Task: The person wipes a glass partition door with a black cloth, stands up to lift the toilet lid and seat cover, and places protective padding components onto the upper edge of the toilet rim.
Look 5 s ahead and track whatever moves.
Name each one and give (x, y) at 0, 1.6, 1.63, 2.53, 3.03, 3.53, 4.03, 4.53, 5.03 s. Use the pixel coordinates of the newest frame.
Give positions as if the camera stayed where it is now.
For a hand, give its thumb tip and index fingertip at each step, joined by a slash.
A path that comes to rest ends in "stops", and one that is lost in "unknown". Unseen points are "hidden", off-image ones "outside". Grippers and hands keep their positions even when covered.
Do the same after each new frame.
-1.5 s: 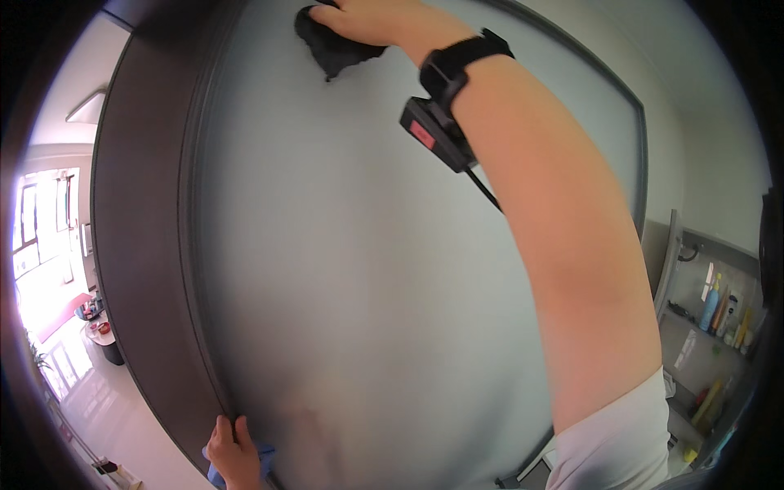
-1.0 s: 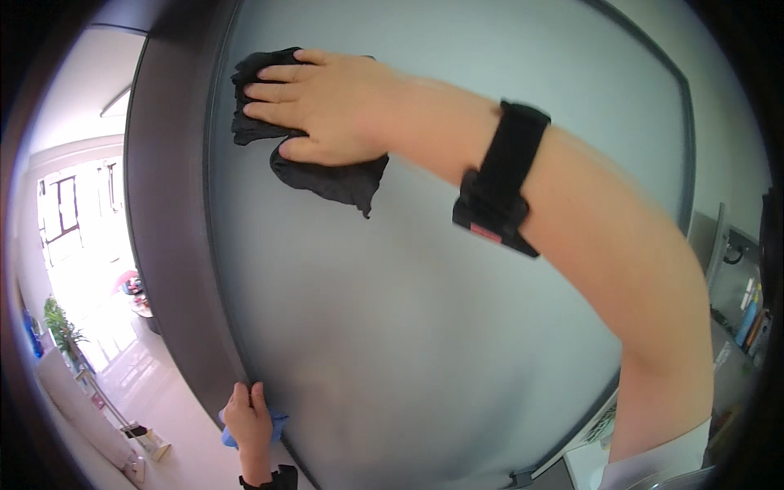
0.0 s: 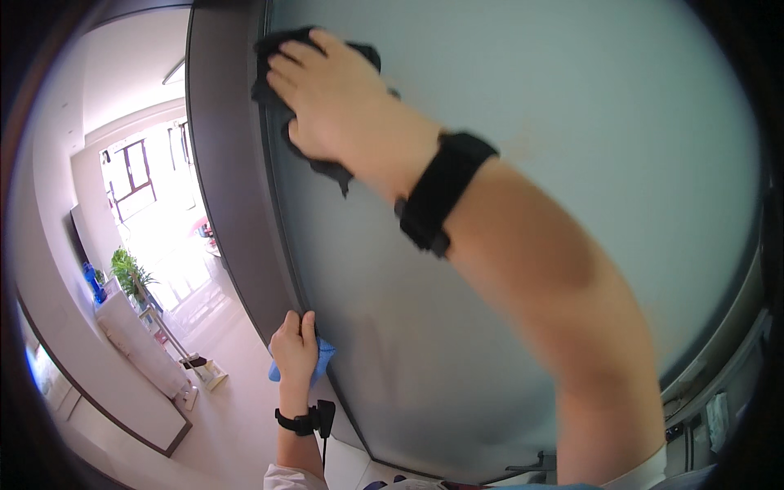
black cloth: (316, 98) (696, 84) (703, 93) (723, 261) (637, 137) (407, 110) (344, 234) (336, 85) (348, 246)

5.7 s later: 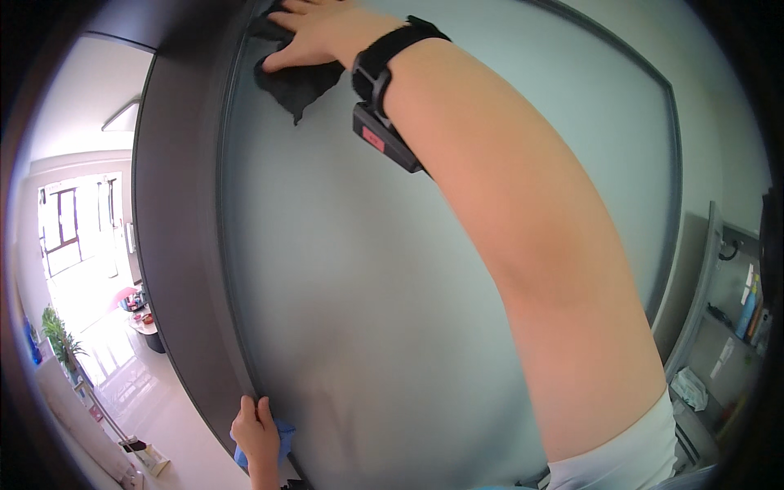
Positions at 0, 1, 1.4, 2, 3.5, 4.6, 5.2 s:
black cloth: (294, 64) (363, 286) (409, 192) (459, 57) (572, 107) (596, 316) (638, 131)
left hand: (262, 399)/(256, 415) (254, 396)/(248, 412) (252, 395)/(246, 410) (257, 399)/(251, 412) (243, 397)/(240, 411) (240, 392)/(234, 400) (247, 399)/(237, 407)
right hand: (269, 67)/(269, 15) (352, 312)/(328, 245) (419, 223)/(363, 176) (452, 24)/outside (560, 91)/(555, 36) (589, 342)/(590, 300) (633, 106)/(640, 76)

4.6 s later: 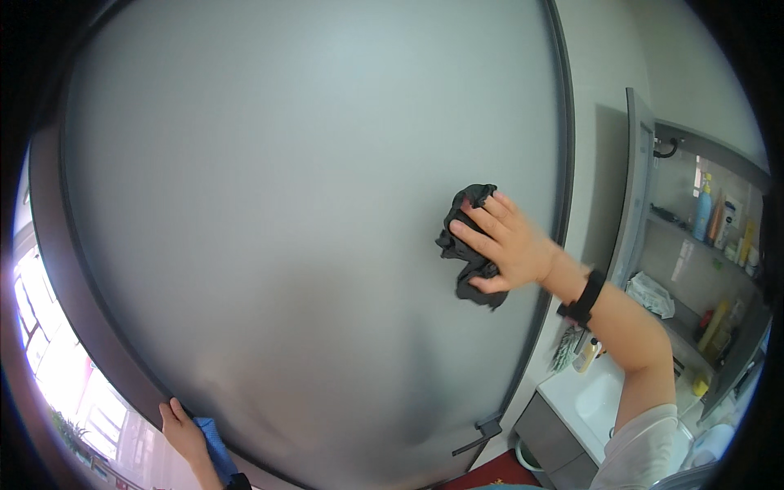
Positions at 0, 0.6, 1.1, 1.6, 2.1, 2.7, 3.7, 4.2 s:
black cloth: (473, 243) (493, 21) (515, 84) (529, 148) (523, 313) (496, 407) (449, 434) (444, 443)
blue cloth: (214, 447) (213, 442) (216, 441) (210, 443) (211, 446) (204, 450) (397, 483) (392, 483)
left hand: (170, 400)/(172, 409) (174, 404)/(175, 415) (170, 397)/(169, 400) (164, 398)/(164, 403) (165, 396)/(165, 404) (165, 397)/(164, 405) (431, 453)/(427, 433) (408, 433)/(417, 441)
right hand: (475, 274)/(454, 226) outside unknown

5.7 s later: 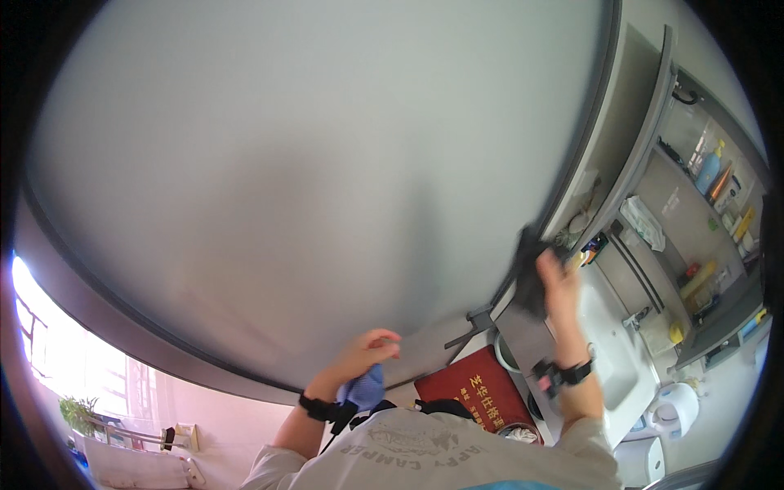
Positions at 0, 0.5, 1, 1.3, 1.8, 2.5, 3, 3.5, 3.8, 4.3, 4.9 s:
black cloth: (534, 272) (571, 194) (602, 89) (608, 27) (530, 238) (526, 199) (520, 165) (478, 232) outside (420, 304) outside
blue cloth: (364, 388) (276, 423) (256, 411) (246, 409) (245, 407) (249, 396) stops
left hand: (395, 350)/(397, 342) (238, 377)/(239, 379) (227, 369)/(220, 372) (223, 373)/(219, 373) (223, 371)/(216, 368) (227, 362)/(219, 365) (223, 368)/(216, 369) (221, 365)/(215, 372) (225, 360)/(218, 366) (225, 362)/(215, 361) (223, 363)/(212, 363)

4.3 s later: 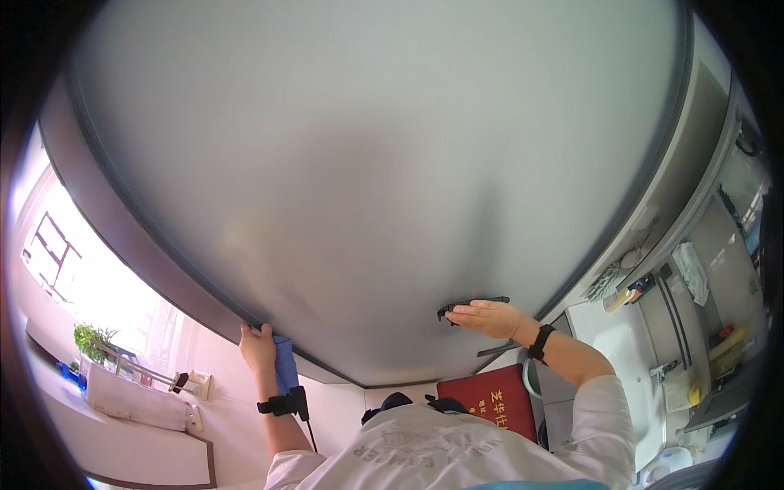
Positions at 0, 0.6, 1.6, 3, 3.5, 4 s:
black cloth: (468, 307) (536, 4) (304, 78) (317, 275) hidden hidden
right hand: (469, 321)/(449, 313) (548, 18)/outside (344, 80)/(305, 49) (310, 299)/(288, 281) (271, 90)/(241, 52) unknown

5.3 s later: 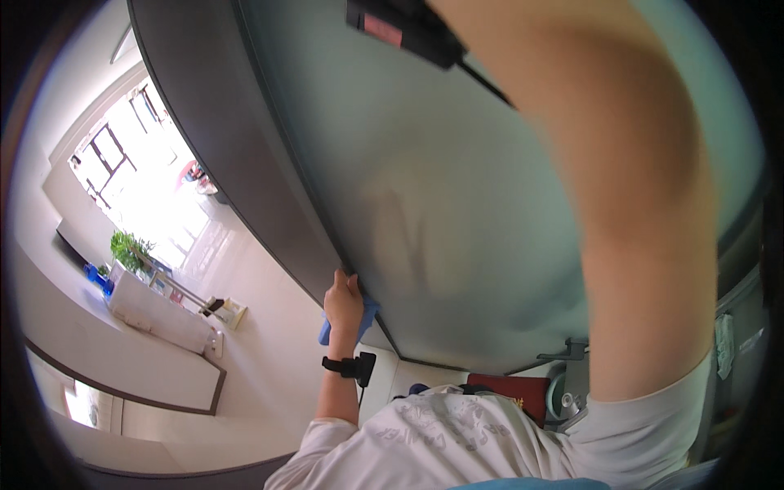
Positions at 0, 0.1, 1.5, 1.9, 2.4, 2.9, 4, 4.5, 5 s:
black cloth: hidden hidden hidden (464, 284) (500, 281) (538, 278) (580, 283) (644, 262) hidden
blue cloth: (361, 317) (358, 320) (361, 330) (359, 326) (357, 328) (355, 332) (353, 334) (347, 333) (343, 335)
left hand: (353, 276)/(346, 279) (349, 280)/(342, 285) (371, 292)/(361, 294) (372, 287)/(363, 290) (370, 289)/(362, 288) (365, 294)/(356, 298) (360, 293)/(351, 299) (356, 288)/(346, 293) (350, 292)/(341, 296)

